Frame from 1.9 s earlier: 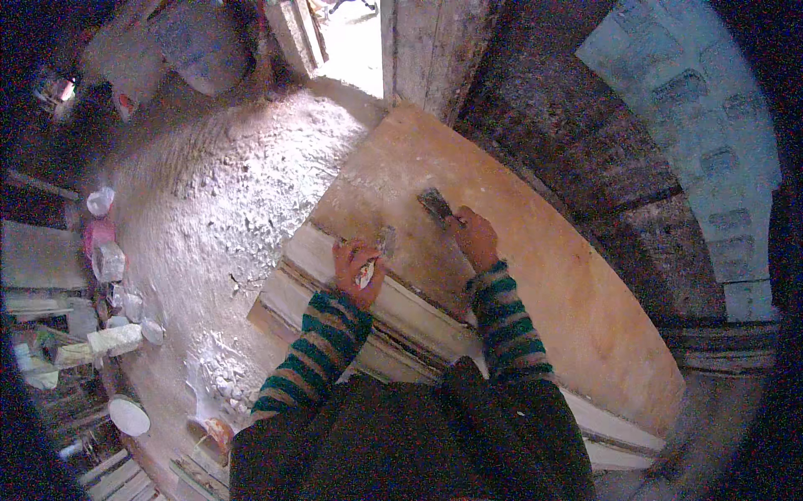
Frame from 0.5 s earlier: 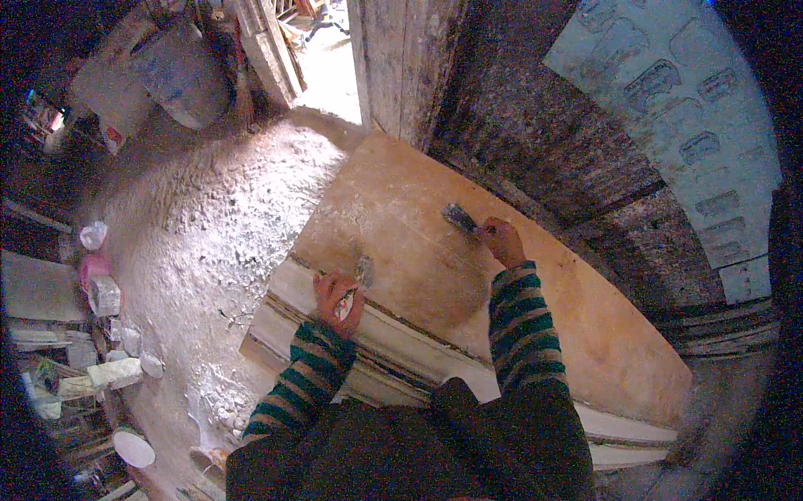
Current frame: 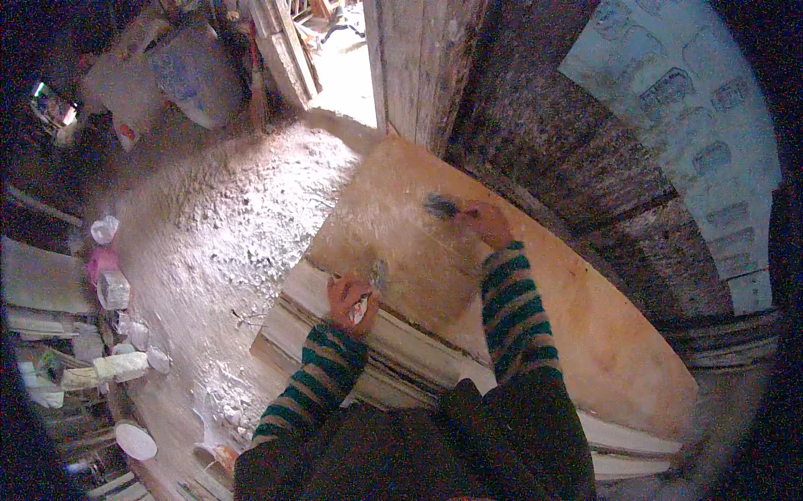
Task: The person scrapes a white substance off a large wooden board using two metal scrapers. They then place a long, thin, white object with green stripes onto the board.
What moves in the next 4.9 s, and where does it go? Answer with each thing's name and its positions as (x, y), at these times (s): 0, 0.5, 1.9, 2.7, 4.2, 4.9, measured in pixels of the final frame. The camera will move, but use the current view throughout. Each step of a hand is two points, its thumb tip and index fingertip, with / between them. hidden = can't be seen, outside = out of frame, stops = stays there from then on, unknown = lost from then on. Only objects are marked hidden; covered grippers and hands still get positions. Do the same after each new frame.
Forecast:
metal scraper: (450, 209) (502, 277) (542, 327) (564, 329) (554, 337) (562, 342)
plaster-covered paintbrush: (371, 288) (370, 279) (446, 278) (329, 210) (398, 213) (472, 254)
left hand: (373, 298)/(369, 290) (373, 286)/(369, 281) (438, 268)/(434, 260) (347, 212)/(345, 206) (400, 210)/(394, 204) (474, 251)/(471, 240)
right hand: (459, 218)/(462, 214) (504, 288)/(514, 289) (537, 342)/(539, 339) (557, 348)/(558, 350) (551, 351)/(550, 352) (558, 357)/(555, 357)

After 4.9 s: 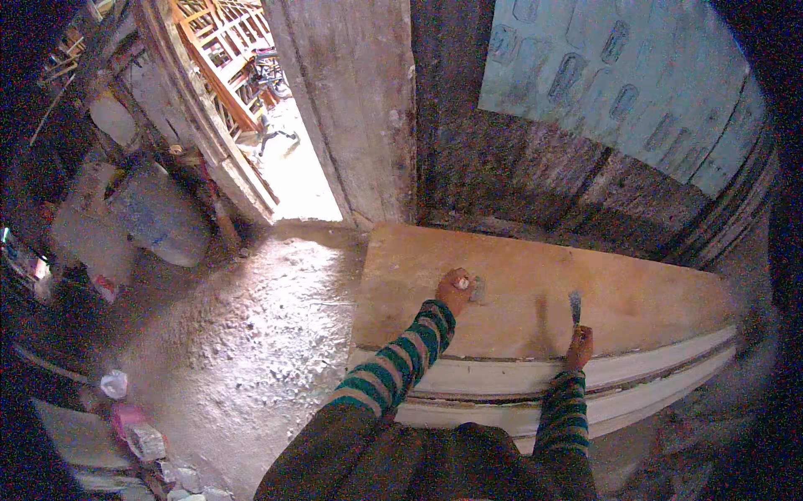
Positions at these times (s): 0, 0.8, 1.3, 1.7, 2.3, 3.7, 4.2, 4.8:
metal scraper: (576, 313) (569, 310) (573, 314) (573, 314) (570, 312) (487, 329) (457, 327) (548, 423)
plaster-covered paintbrush: (472, 288) (475, 272) (349, 267) (444, 259) (335, 262) (269, 357) (281, 411) (439, 308)
left hand: (472, 285)/(465, 277) (464, 267)/(461, 261) (359, 258)/(354, 256) (432, 252)/(427, 249) (335, 250)/(331, 251) (260, 349)/(254, 350) (269, 402)/(263, 404) (430, 301)/(425, 287)
right hand: (579, 326)/(577, 328) (570, 320)/(568, 321) (576, 330)/(573, 332) (573, 327)/(572, 330) (572, 326)/(570, 329) (499, 335)/(503, 329) (460, 332)/(464, 325) (542, 430)/(547, 425)

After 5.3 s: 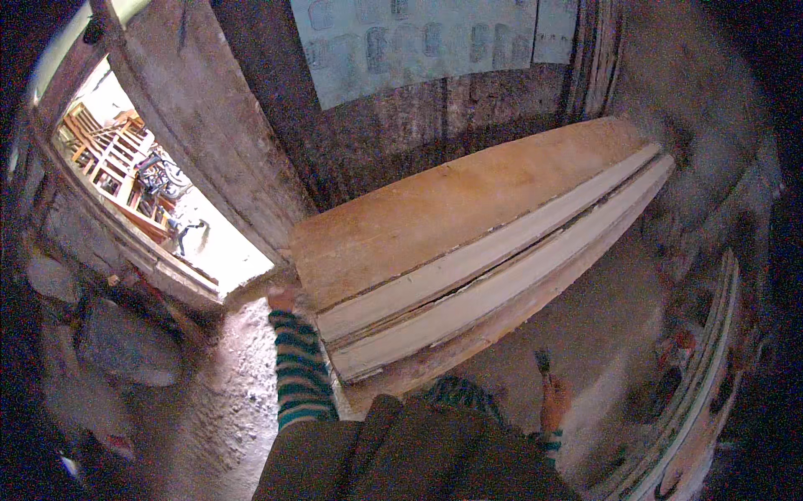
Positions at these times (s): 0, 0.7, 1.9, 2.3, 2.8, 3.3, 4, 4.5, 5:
metal scraper: (545, 368) (566, 380) outside outside outside stops
plaster-covered paintbrush: (284, 288) (360, 303) (675, 423) (677, 455) (682, 449) stops
long white molding with green edges: (703, 382) (703, 382) (703, 382) (703, 382) (713, 397) (685, 433) (684, 425) (692, 424) (691, 423)
left hand: (299, 287)/(290, 279) (347, 303)/(341, 300) (675, 407)/(675, 406) (678, 449)/(677, 446) (695, 376)/(704, 359) (685, 358)/(694, 348) (692, 339)/(696, 330) (679, 419)/(677, 417) (681, 421)/(680, 416)
right hand: (548, 383)/(554, 379) (557, 392)/(561, 384) outside outside (640, 473)/(639, 480) (660, 456)/(649, 463) (658, 460)/(647, 464) (651, 467)/(642, 471) (652, 467)/(644, 470)

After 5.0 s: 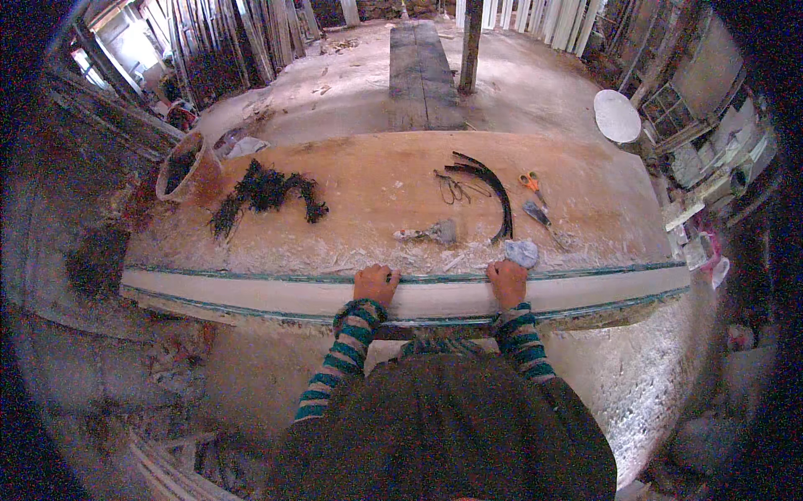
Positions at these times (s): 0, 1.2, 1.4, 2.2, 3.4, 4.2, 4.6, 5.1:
long white molding with green edges: (433, 298) (431, 310) (433, 305) (443, 300) (465, 305) (431, 317) (381, 287) (381, 287)
left hand: (398, 274)/(387, 277) (394, 283)/(382, 291) (391, 279)/(379, 287) (504, 320)/(517, 277) (588, 312)/(609, 279) (590, 318)/(610, 278) (541, 322)/(525, 283) (379, 370)/(341, 357)
right hand: (487, 266)/(493, 272) (481, 279)/(487, 284) (498, 281)/(508, 271) (624, 313)/(636, 308) (673, 281)/(667, 294) (670, 288)/(678, 290) (568, 276)/(567, 256) (382, 322)/(363, 291)

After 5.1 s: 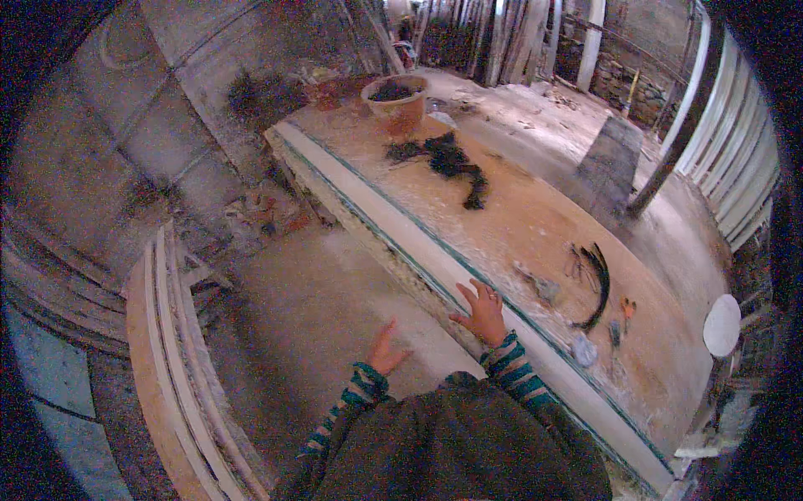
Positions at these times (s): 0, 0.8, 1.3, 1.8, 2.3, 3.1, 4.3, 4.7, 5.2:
long white molding with green edges: (458, 282) (438, 264) (443, 286) (446, 275) (444, 278) (435, 274) (445, 256) (423, 256) (420, 256)
left hand: (411, 349)/(396, 315) (343, 215)/(339, 212) (343, 193)/(341, 189) (334, 190)/(331, 177) (329, 189)/(330, 183) (319, 181)/(328, 161) (326, 185)/(338, 165) (315, 172)/(323, 159) (314, 180)/(331, 161)
right hand: (452, 316)/(461, 283) (372, 205)/(382, 191) (375, 192)/(386, 197) (379, 193)/(387, 197) (378, 195)/(385, 200) (344, 211)/(345, 180) (340, 207)/(344, 177) (317, 177)/(315, 156) (326, 172)/(320, 159)

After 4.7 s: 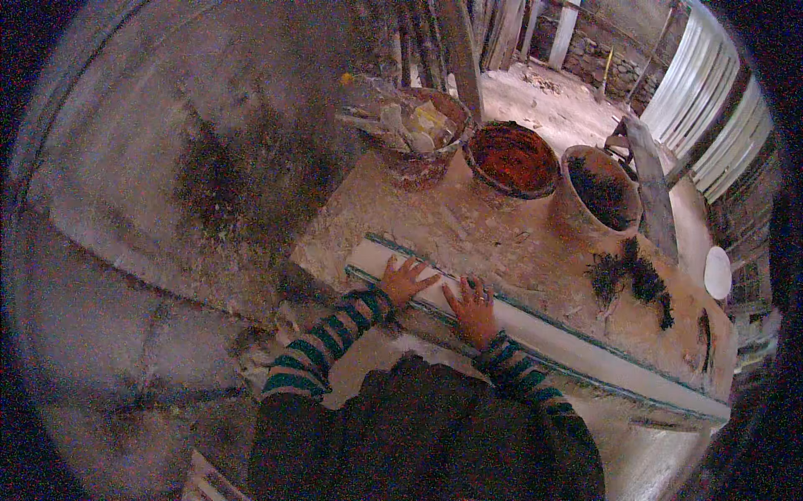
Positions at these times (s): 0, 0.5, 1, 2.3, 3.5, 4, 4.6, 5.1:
long white molding with green edges: (583, 354) (576, 350) (549, 344) (431, 286) (415, 291) (413, 294) (408, 297) (409, 304)
left hand: (413, 292)/(436, 273) (423, 307)/(449, 274) (386, 298)/(367, 270) (386, 278)/(376, 282) (383, 291)/(367, 282) (381, 289)/(366, 281) (375, 281)/(376, 277) (383, 284)/(385, 272)
right hand: (457, 318)/(445, 285) (467, 304)/(449, 285) (451, 300)/(444, 274) (380, 251)/(389, 246) (381, 256)/(389, 257) (384, 260)/(385, 251) (372, 270)/(375, 268) (397, 272)/(394, 267)

